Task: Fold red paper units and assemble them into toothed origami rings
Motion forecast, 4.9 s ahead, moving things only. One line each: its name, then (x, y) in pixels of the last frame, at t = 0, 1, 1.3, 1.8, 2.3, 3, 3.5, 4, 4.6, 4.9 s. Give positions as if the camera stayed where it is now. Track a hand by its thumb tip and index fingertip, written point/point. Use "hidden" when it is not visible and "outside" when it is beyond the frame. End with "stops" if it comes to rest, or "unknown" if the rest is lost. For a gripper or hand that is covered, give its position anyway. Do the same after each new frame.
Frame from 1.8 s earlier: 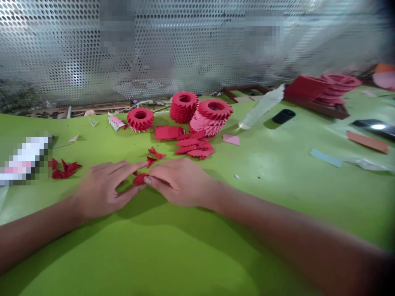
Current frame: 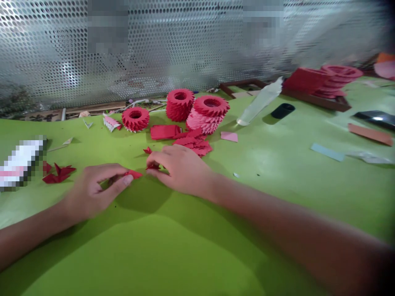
strip of interlocked red paper units: (133, 175) (133, 186) (132, 174) (131, 176) (127, 174) (128, 180) (129, 184) (126, 182) (129, 189) (129, 187)
folded red paper unit: (152, 167) (155, 166) (154, 167) (156, 167) (157, 164) (136, 179) (137, 181) (139, 177) hidden hidden
left hand: (130, 179)/(131, 185) (130, 191)/(130, 188) (133, 181)/(137, 172) (131, 182)/(138, 176) (126, 176)/(132, 177) (130, 186)/(135, 182) (133, 189)/(137, 185) (129, 186)/(135, 179) (132, 193)/(139, 179) (132, 190)/(138, 180)
right hand: (147, 170)/(150, 167) (149, 169)/(153, 168) (152, 170)/(153, 168) (152, 169)/(153, 170) (150, 166)/(153, 166) (144, 182)/(141, 181) (146, 183)/(143, 184) (139, 177)/(151, 186) (132, 189)/(145, 198) (144, 168)/(151, 177)

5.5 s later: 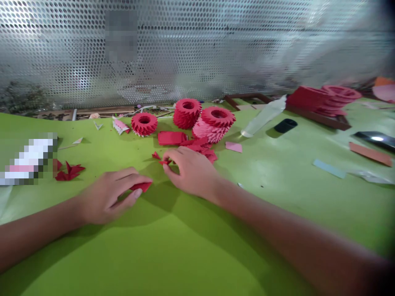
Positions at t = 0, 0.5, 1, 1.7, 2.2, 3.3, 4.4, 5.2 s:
strip of interlocked red paper units: (141, 187) (142, 178) (142, 178) (141, 177) (144, 178) (143, 181) stops
folded red paper unit: (165, 162) (164, 161) (166, 167) (165, 170) (158, 175) (151, 181) stops
left hand: (139, 189)/(150, 183) (136, 177)/(150, 178) (140, 178)/(151, 176) (139, 176)/(148, 178) (139, 178)/(149, 183) (141, 180)/(150, 182) (142, 182)/(150, 182) (144, 182)/(150, 184)
right hand: (165, 164)/(164, 162) (166, 164)/(159, 161) (157, 172)/(153, 167) (158, 172)/(157, 170) (159, 176)/(155, 173) (156, 185)/(154, 183) (156, 185)/(155, 184) (157, 183)/(157, 186)

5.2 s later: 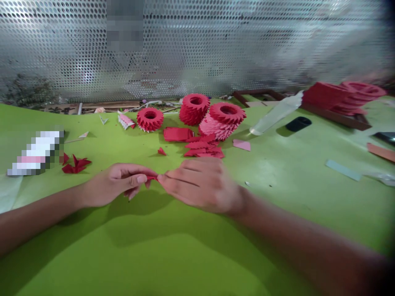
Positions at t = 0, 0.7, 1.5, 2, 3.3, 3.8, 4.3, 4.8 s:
strip of interlocked red paper units: (149, 178) (147, 181) (143, 185) (143, 182) (144, 183) (140, 181) (139, 177) (139, 178)
folded red paper unit: (161, 151) (161, 151) (161, 151) (161, 151) (169, 156) (168, 165) (164, 167) (153, 179)
left hand: (151, 178)/(156, 179) (154, 185)/(157, 182) (150, 189)/(153, 179) (153, 190)/(153, 174) (151, 187)/(157, 177) (149, 190)/(154, 186) (146, 184)/(150, 180) (147, 188)/(152, 181)
right hand: (164, 179)/(164, 182) (161, 180)/(158, 181) (150, 183)/(159, 193) (166, 159)/(166, 169) (168, 158)/(161, 153) (165, 167)/(162, 166) (165, 170)/(159, 167) (165, 183)/(157, 182)

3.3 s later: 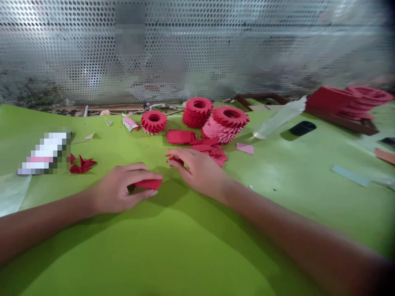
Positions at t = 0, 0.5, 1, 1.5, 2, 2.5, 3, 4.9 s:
folded red paper unit: (173, 158) (172, 167) (168, 169) (158, 181) (158, 180) (159, 181) hidden (164, 179)
left hand: (154, 188)/(161, 179) (154, 192)/(158, 187) (150, 185)/(154, 182) (151, 189)/(156, 183) (152, 189)/(156, 182) (153, 191)/(157, 184) (157, 187)/(161, 182) (157, 191)/(162, 184)
right hand: (171, 161)/(165, 155) (169, 169)/(165, 168) (169, 172)/(163, 169) (169, 185)/(162, 184) (166, 181)/(161, 180) (168, 185)/(163, 185) (170, 186)/(163, 186) (168, 177)/(167, 177)

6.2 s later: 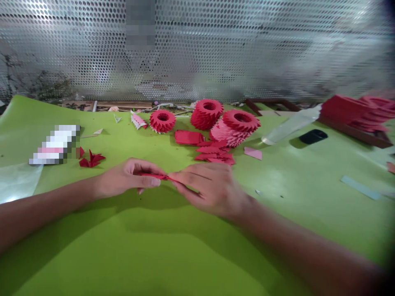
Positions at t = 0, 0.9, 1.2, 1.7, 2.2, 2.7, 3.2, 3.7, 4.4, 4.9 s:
strip of interlocked red paper units: (153, 176) (155, 177) (152, 178) (154, 181) (154, 179) (160, 175) (173, 165) (208, 146) stops
folded red paper unit: hidden hidden hidden hidden hidden hidden hidden hidden (100, 151) (116, 138)
left hand: (162, 185)/(166, 181) (164, 183)/(166, 180) (165, 188)/(167, 184) (162, 186)/(167, 178) (165, 185)/(166, 172) (162, 182)/(163, 171) (164, 184)/(165, 159) (163, 202)/(163, 202) (160, 219)/(156, 214) (160, 214)/(158, 212)
right hand: (175, 180)/(171, 178) (175, 179)/(179, 184) (173, 183)/(167, 179) (165, 180)/(174, 191) (165, 184)/(171, 191) (167, 182)/(175, 190) (181, 170)/(186, 180) (211, 138)/(217, 144) (103, 156)/(94, 153) (113, 142)/(110, 142)

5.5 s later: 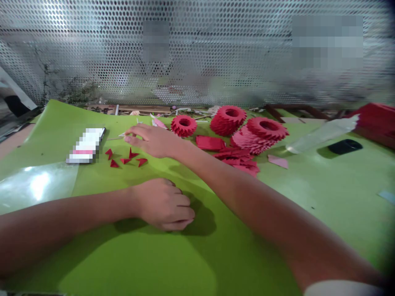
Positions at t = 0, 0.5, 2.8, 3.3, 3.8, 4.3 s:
bunch of folded red paper units: (122, 159) (119, 160) (192, 174) stops
folded red paper unit: hidden hidden (170, 167) (170, 167) (170, 167) (164, 160)
right hand: (124, 141)/(126, 138) (117, 178)/(108, 149) (204, 175)/(194, 159) (202, 176)/(193, 160) (197, 181)/(188, 167) (189, 181)/(184, 170)

